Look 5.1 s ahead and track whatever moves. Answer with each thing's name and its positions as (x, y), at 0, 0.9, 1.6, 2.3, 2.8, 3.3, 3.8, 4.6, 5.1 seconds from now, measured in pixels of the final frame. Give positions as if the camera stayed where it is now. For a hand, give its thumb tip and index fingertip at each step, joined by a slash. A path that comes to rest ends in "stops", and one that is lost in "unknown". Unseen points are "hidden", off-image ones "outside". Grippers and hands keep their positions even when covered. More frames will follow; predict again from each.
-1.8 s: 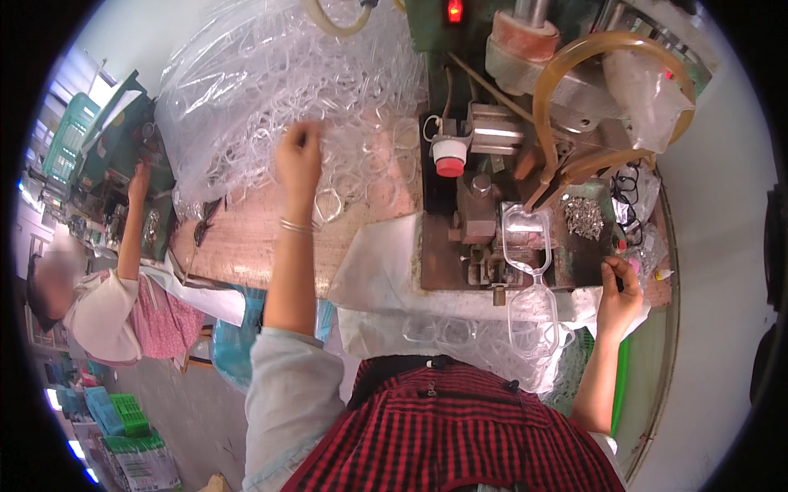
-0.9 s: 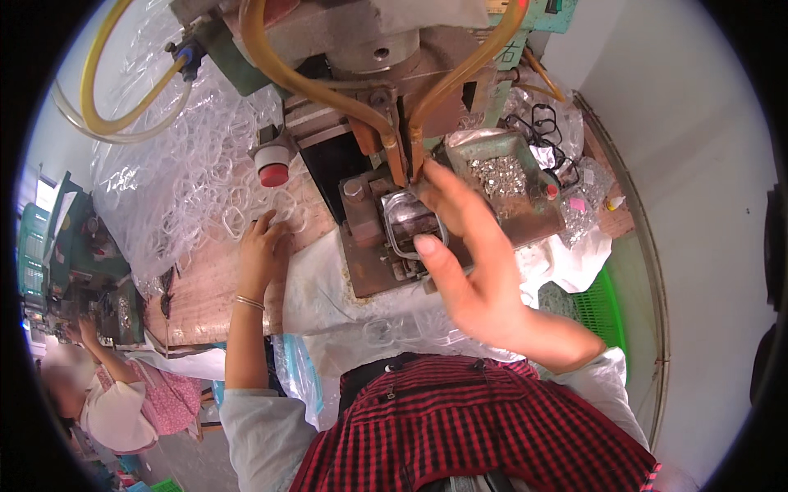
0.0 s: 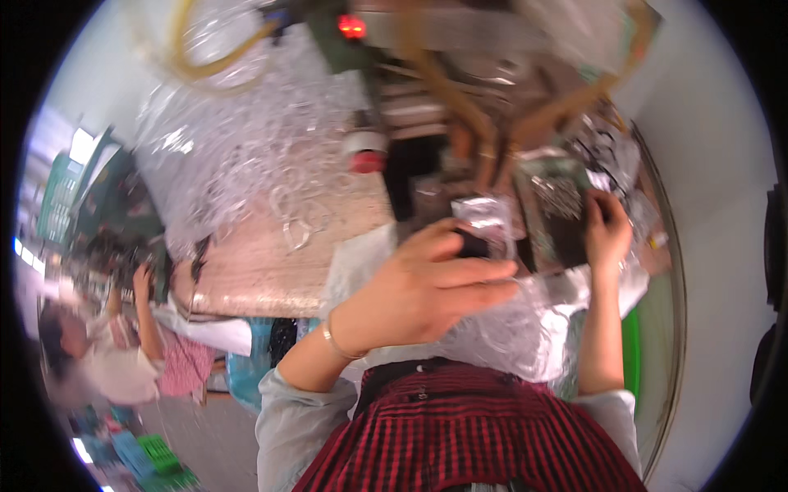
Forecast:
clear plastic eyeglass frame: hidden hidden (317, 218) (498, 272) (497, 273) (500, 274) (500, 274) (500, 274) hidden
clear plastic eyeglass frame: hidden hidden hidden hidden hidden hidden (280, 209) (305, 205) (430, 305)
left hand: (466, 301)/(506, 292) (257, 117)/(265, 124) (308, 208)/(319, 197) (486, 295)/(502, 284) (483, 296)/(505, 281) (302, 209)/(305, 200) (260, 184)/(272, 183) (305, 188)/(345, 171) (433, 299)/(453, 305)
right hand: (590, 204)/(590, 197) (578, 214)/(578, 212) (498, 201)/(518, 169) (567, 224)/(566, 210) (565, 229)/(570, 219) (575, 209)/(574, 201) (578, 230)/(576, 222) (483, 207)/(497, 165) (547, 223)/(555, 188)

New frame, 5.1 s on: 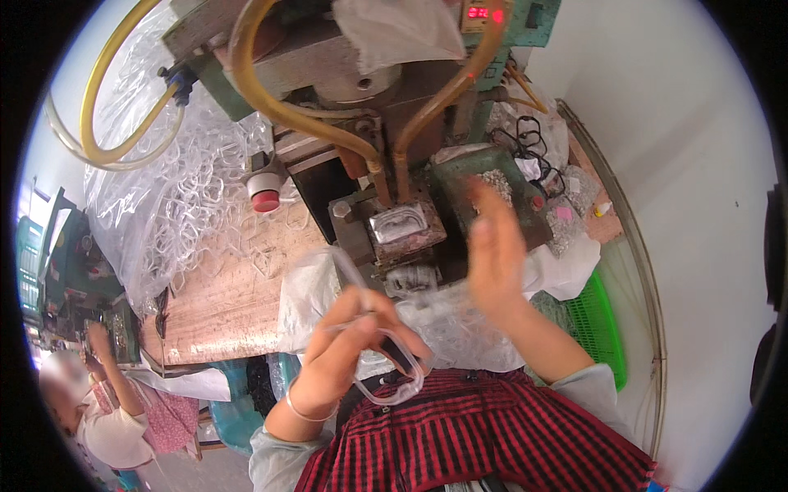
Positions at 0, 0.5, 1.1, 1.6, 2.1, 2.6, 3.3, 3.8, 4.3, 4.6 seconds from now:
clear plastic eyeglass frame: (361, 320) (429, 268) (429, 276) (429, 276) (429, 276) (429, 276) hidden hidden hidden hidden
clear plastic eyeglass frame: hidden hidden hidden hidden (227, 235) (274, 212) (430, 275) (437, 273) stops
left hand: (362, 313)/(387, 315) (434, 257)/(451, 272) (284, 271)/(274, 265) (235, 261)/(231, 258) (214, 219)/(224, 211) (261, 241)/(268, 213) (423, 299)/(440, 281) (249, 247)/(238, 241) (186, 208)/(180, 211) (191, 204)/(195, 202)
right hand: (474, 219)/(477, 183) (531, 188)/(529, 174) (509, 218)/(508, 204) (506, 207)/(504, 197) (436, 205)/(446, 169) (415, 224)/(427, 178) (520, 207)/(517, 196) (507, 212)/(503, 201) (544, 234)/(546, 226) (477, 223)/(477, 205)

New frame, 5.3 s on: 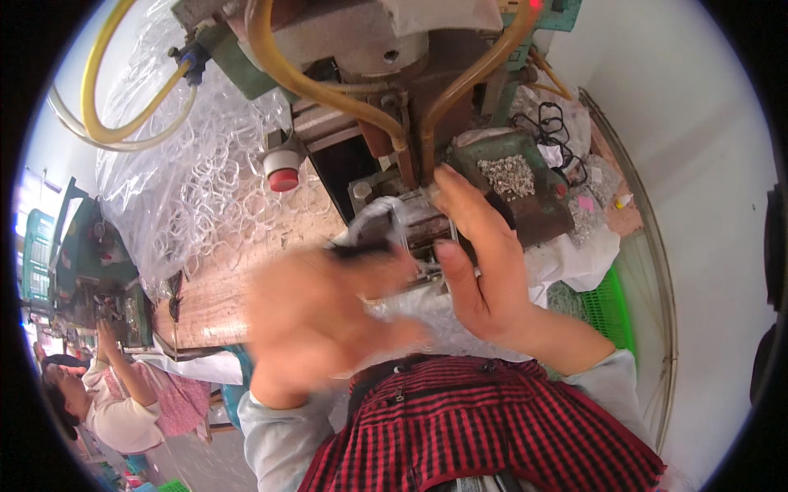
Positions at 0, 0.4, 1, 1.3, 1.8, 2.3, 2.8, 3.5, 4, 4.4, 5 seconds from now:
clear plastic eyeglass frame: (376, 246) (443, 269) (450, 263) (449, 264) (449, 264) (449, 264) hidden hidden hidden hidden hidden
clear plastic eyeglass frame: hidden hidden hidden hidden hidden hidden hidden (282, 271) (302, 258) (287, 228) (270, 238)
left hand: (425, 313)/(377, 309) (500, 317)/(468, 319) (459, 356)/(440, 343) (216, 240)/(213, 237) (239, 185)/(233, 200) (215, 212)/(226, 217) (235, 218)/(247, 226) (243, 270)/(251, 275) (260, 262)/(268, 268) (255, 261)/(256, 246) (245, 259)/(224, 244)
right hand: (448, 228)/(453, 175) (531, 195)/(533, 172) (520, 209)/(524, 200) (526, 193)/(519, 180) (536, 224)/(534, 213) (425, 194)/(434, 148) (531, 214)/(531, 188) (307, 294)/(293, 254) (310, 292)/(313, 255) (250, 261)/(285, 228) (230, 229)/(241, 245)

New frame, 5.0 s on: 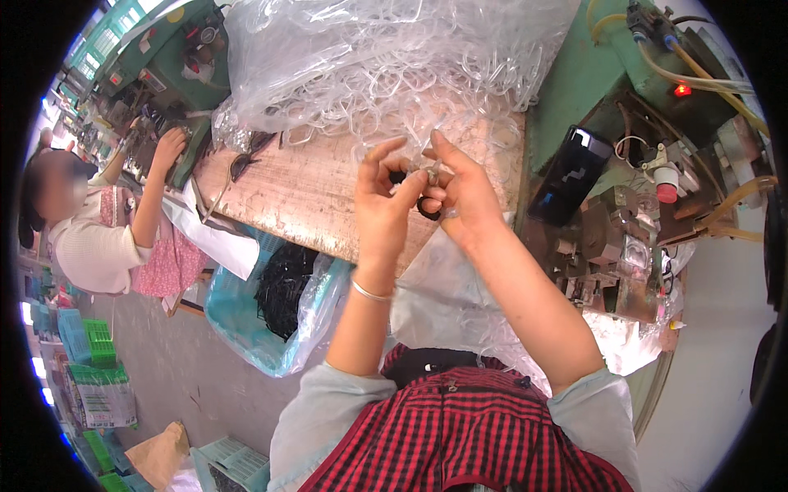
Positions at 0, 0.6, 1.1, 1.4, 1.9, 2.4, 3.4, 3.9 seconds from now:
clear plastic eyeglass frame: (416, 166) (374, 154) (405, 149) (341, 167) (371, 185) (567, 281) (553, 285) (592, 291)
left hand: (424, 175)/(401, 141) (379, 146)/(371, 153) (425, 155)/(412, 151) (336, 158)/(331, 155) (411, 176)/(411, 192) (641, 279)/(632, 307) (631, 280)/(624, 310) (364, 160)/(363, 148)
right hand: (438, 135)/(428, 158) (446, 158)/(439, 177) (439, 164)/(429, 203) (466, 149)/(452, 169) (511, 277)/(518, 250) (626, 289)/(630, 273) (626, 287)/(632, 280) (655, 271)/(655, 265)

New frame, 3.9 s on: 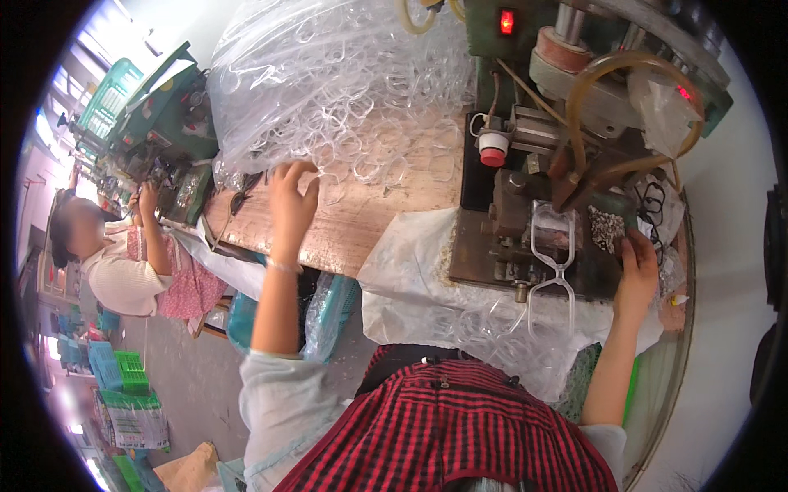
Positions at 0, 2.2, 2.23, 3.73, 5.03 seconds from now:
clear plastic eyeglass frame: hidden hidden hidden (491, 147) (559, 275)
left hand: (319, 184)/(317, 174) (525, 300)/(554, 289) (523, 302)/(554, 290) (455, 154)/(471, 123) (448, 273)/(459, 256)
right hand: (628, 241)/(628, 234) (601, 263)/(608, 255) (603, 261)/(609, 256) (556, 209)/(572, 177) (606, 263)/(609, 259)

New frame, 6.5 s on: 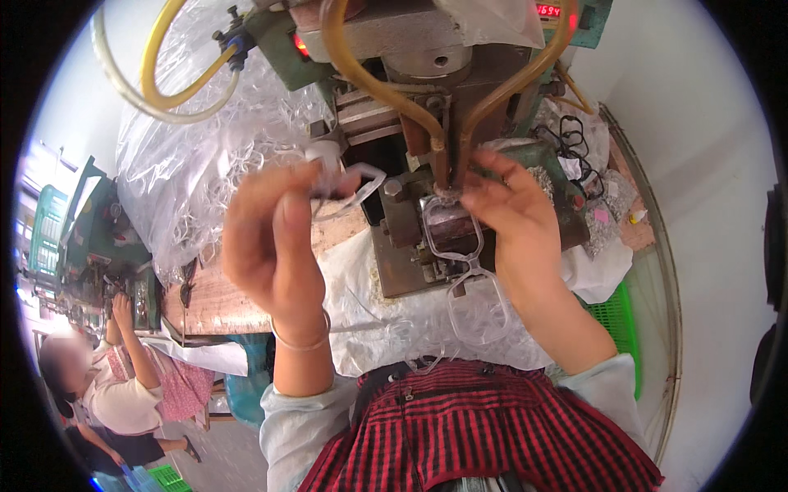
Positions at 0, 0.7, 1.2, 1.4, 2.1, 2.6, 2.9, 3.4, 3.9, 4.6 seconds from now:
clear plastic eyeglass frame: (314, 184) (308, 172) (470, 262) (471, 256) (474, 263) (474, 263) (474, 263) (474, 263) hidden hidden
clear plastic eyeglass frame: hidden hidden hidden hidden hidden (263, 221) (263, 222) (244, 228) (470, 267) (477, 263)
left hand: (295, 199)/(305, 179) (274, 186)/(289, 166) (460, 288)/(478, 278) (461, 286)/(479, 269) (233, 262)/(225, 256) (260, 218)/(253, 208) (258, 210)/(258, 208) (242, 222)/(250, 218) (462, 292)/(484, 266) (388, 298)/(398, 281)
right hand: (462, 200)/(468, 159) (457, 194)/(465, 155) (544, 220)/(533, 205) (564, 186)/(563, 173) (551, 207)/(551, 197) (570, 225)/(568, 217) (489, 190)/(493, 166) (466, 206)/(480, 158) (545, 213)/(541, 200) (552, 218)/(551, 208)

